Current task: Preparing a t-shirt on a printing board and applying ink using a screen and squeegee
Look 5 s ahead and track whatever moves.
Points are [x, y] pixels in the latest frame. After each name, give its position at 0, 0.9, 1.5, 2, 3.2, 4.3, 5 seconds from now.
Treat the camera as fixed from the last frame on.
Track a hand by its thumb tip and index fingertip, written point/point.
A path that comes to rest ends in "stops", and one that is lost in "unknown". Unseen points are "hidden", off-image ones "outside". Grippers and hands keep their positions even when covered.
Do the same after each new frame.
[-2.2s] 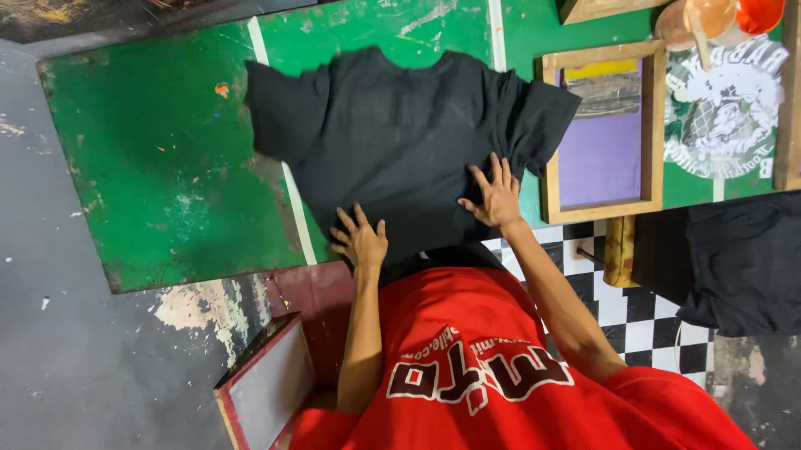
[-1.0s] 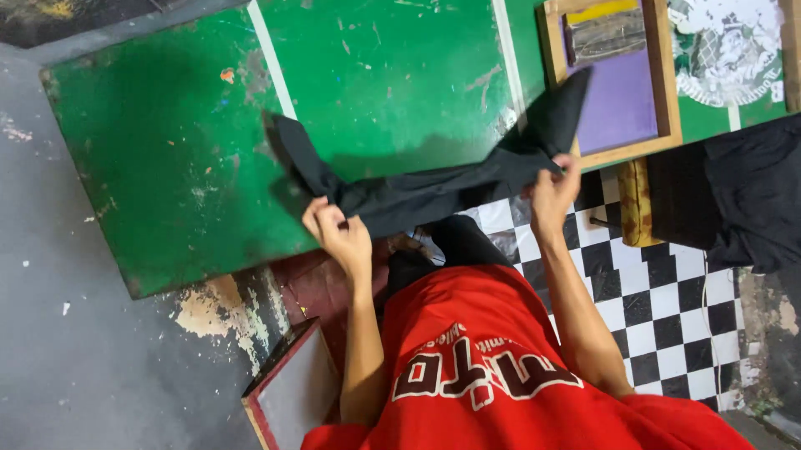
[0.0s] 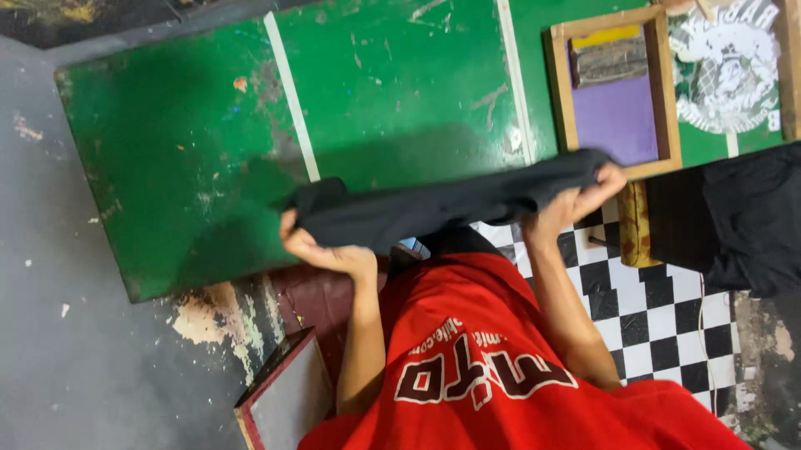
black t-shirt: [444, 210] [411, 116] [417, 127] [416, 98] [430, 119] [408, 119] [430, 120]
left hand: [310, 231]/[310, 218] [336, 90]/[331, 74] [338, 107]/[321, 99] [351, 99]/[354, 107] [365, 197]/[359, 202] [354, 93]/[338, 78] [398, 41]/[391, 22]
right hand: [580, 172]/[596, 179] [425, 72]/[437, 59] [332, 67]/[334, 53] [311, 11]/[326, 16] [339, 93]/[346, 91] [426, 77]/[441, 49] [513, 70]/[536, 55]

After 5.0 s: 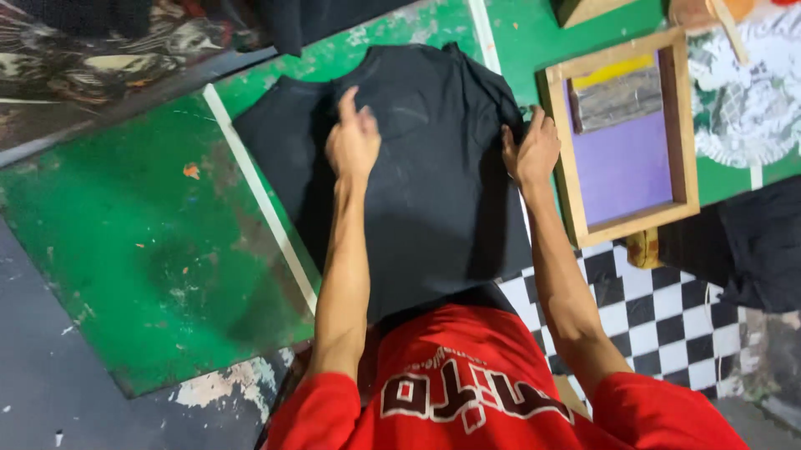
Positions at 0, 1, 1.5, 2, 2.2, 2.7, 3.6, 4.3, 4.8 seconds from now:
black t-shirt: [413, 188] [436, 180] [437, 183] [425, 190] [412, 191] [399, 210] [408, 174] [410, 170] [404, 158]
left hand: [365, 113]/[354, 89] [459, 63]/[442, 71] [446, 59]/[441, 67] [433, 47]/[436, 52] [406, 50]/[407, 56] [351, 53]/[352, 53] [338, 114]/[338, 97] [453, 40]/[451, 40] [445, 32]/[447, 15]
right hand: [505, 127]/[532, 107] [495, 259]/[508, 255] [508, 255]/[508, 254] [493, 279]/[495, 269] [496, 287]/[496, 280] [490, 303]/[487, 289] [466, 79]/[478, 70] [463, 100]/[480, 86] [453, 80]/[459, 89]

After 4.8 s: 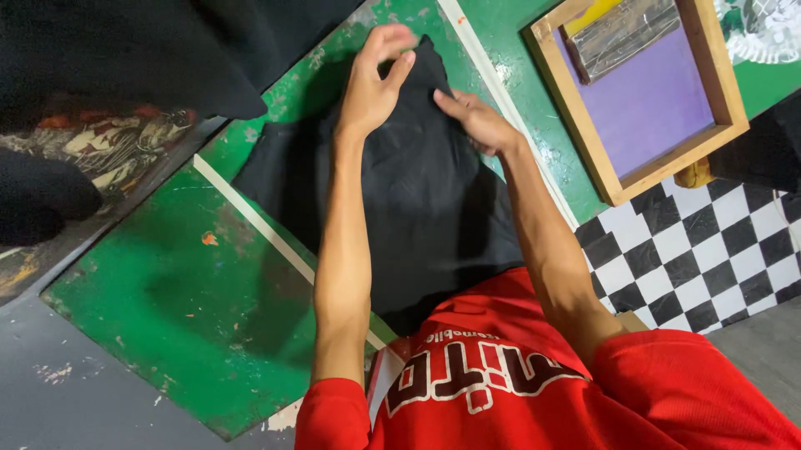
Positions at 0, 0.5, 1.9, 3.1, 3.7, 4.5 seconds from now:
left hand: [411, 53]/[408, 32] [325, 130]/[311, 113] [410, 249]/[381, 235] [353, 153]/[321, 135] [413, 240]/[390, 221] [460, 287]/[436, 271]
right hand: [434, 93]/[445, 90] [424, 45]/[423, 54] [457, 230]/[455, 192] [361, 148]/[355, 105] [435, 242]/[423, 204] [492, 282]/[490, 240]

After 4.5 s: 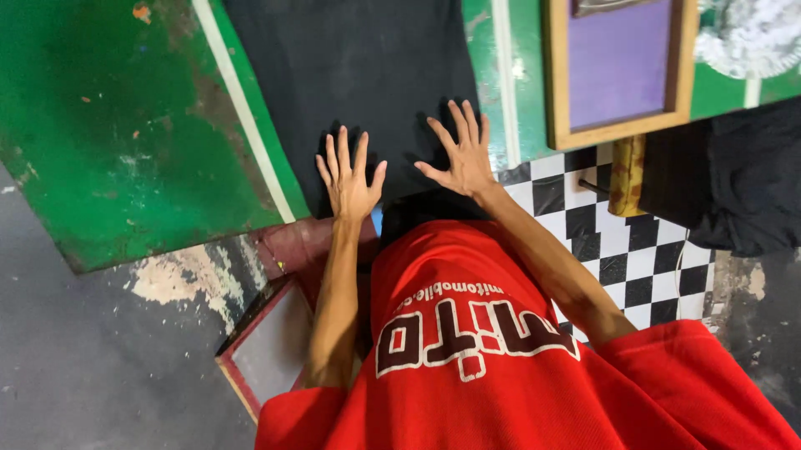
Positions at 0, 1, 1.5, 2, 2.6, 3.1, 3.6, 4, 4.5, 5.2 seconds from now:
small wooden screen frame with purple mesh: [619, 44] [619, 44] [616, 34] [593, 39] [537, 69] [380, 85] [356, 73] [351, 66] [345, 56] [345, 56]
squeegee with yellow blade: [613, 4] [613, 4] [613, 4] [613, 4] [613, 4] [613, 4] [613, 4] [613, 4] [351, 32] [380, 152]
left hand: [384, 162]/[366, 134] [586, 127]/[590, 121] [587, 69]/[577, 49] [538, 73]/[520, 62] [493, 104]/[469, 93] [337, 125]/[313, 114] [313, 105]/[291, 93] [332, 103]/[293, 37] [340, 42]/outside [373, 166]/[372, 119]
right hand: [416, 163]/[429, 119] [671, 109]/[693, 89] [708, 69]/[718, 52] [682, 64]/[696, 33] [613, 95]/[623, 70] [445, 112]/[459, 85] [419, 97]/[433, 69] [418, 84]/[423, 54] [415, 80]/[418, 54] [416, 79]/[415, 47]

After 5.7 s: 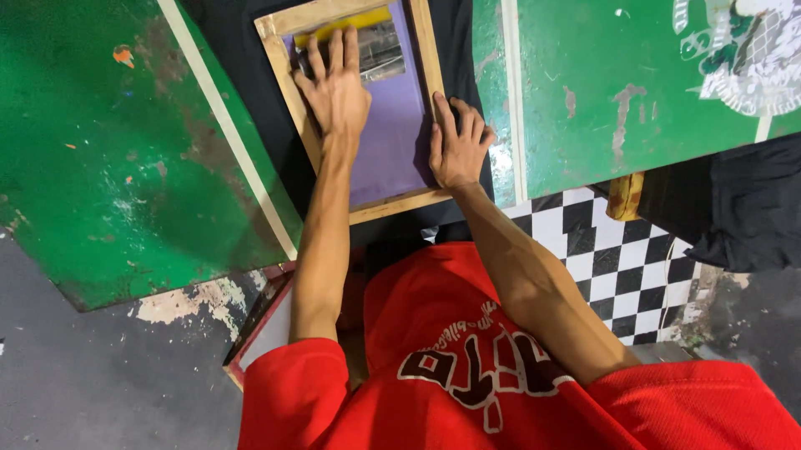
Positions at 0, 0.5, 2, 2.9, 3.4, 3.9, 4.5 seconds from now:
squeegee with yellow blade: [352, 49] [386, 192] [352, 52] [365, 62] [387, 164] [354, 55] [356, 63]
left hand: [345, 77]/[350, 27] [381, 216]/[385, 173] [346, 83]/[348, 28] [359, 89]/[362, 39] [384, 180]/[386, 140] [354, 97]/[349, 35] [400, 209]/[379, 195]

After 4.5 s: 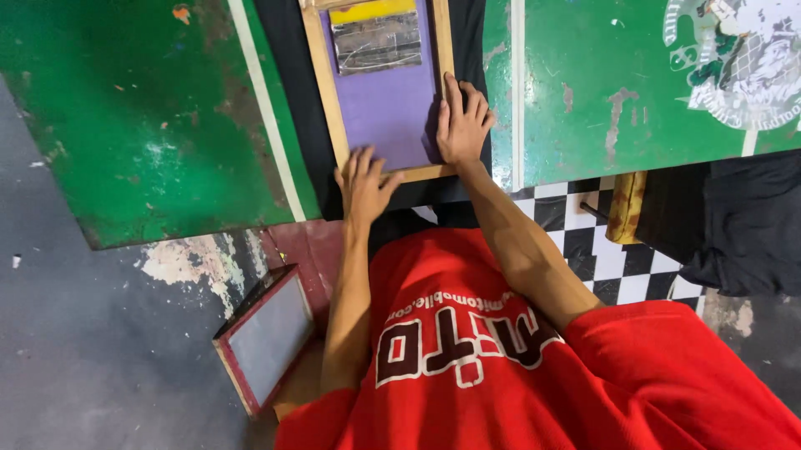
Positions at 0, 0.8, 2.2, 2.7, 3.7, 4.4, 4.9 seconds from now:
squeegee with yellow blade: [376, 35] [376, 35] [376, 35] [376, 35] [386, 145] [372, 37] [383, 144]
left hand: [402, 175]/[384, 162] [379, 194]/[380, 173] [378, 192]/[380, 175] [375, 125]/[372, 91] [390, 168]/[396, 129] [372, 66]/[386, 21] [390, 167]/[393, 125]
right hand: [444, 103]/[448, 76] [446, 181]/[445, 159] [442, 186]/[444, 166] [433, 129]/[448, 100] [442, 106]/[446, 82] stops

